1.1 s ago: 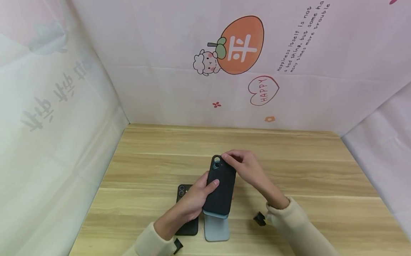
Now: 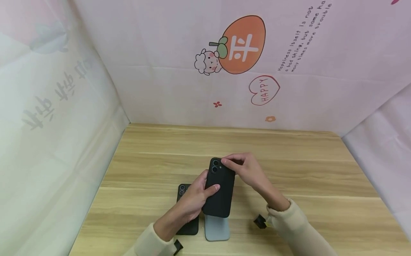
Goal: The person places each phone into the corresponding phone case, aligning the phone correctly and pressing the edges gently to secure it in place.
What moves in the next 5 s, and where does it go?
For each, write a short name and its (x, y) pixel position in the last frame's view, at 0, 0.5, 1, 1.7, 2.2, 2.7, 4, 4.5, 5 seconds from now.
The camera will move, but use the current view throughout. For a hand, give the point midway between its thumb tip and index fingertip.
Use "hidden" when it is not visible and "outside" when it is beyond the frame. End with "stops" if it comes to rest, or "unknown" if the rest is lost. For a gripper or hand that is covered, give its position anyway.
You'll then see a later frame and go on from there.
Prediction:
phone with black case: (219, 187) (217, 185) (218, 186) (219, 191) (213, 176) (208, 169) (216, 172) (218, 175) (214, 169)
left hand: (224, 177) (222, 176) (223, 175) (220, 175) (208, 161) (201, 156) (208, 166) (211, 170) (206, 163)
right hand: (225, 162) (228, 162) (229, 164) (229, 169) (225, 176) (225, 179) (239, 162) (241, 163) (237, 165)

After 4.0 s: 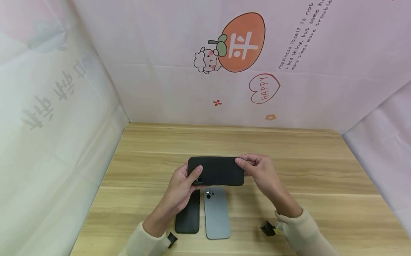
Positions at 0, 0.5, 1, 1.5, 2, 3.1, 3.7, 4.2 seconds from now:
phone with black case: (216, 171) (218, 174) (214, 168) (212, 167) (212, 166) (217, 181) (211, 155) (209, 160)
left hand: (208, 165) (210, 169) (206, 162) (204, 161) (203, 160) (214, 168) (207, 155) (206, 159)
right hand: (239, 161) (241, 162) (237, 164) (233, 172) (233, 174) (224, 177) (222, 156) (220, 162)

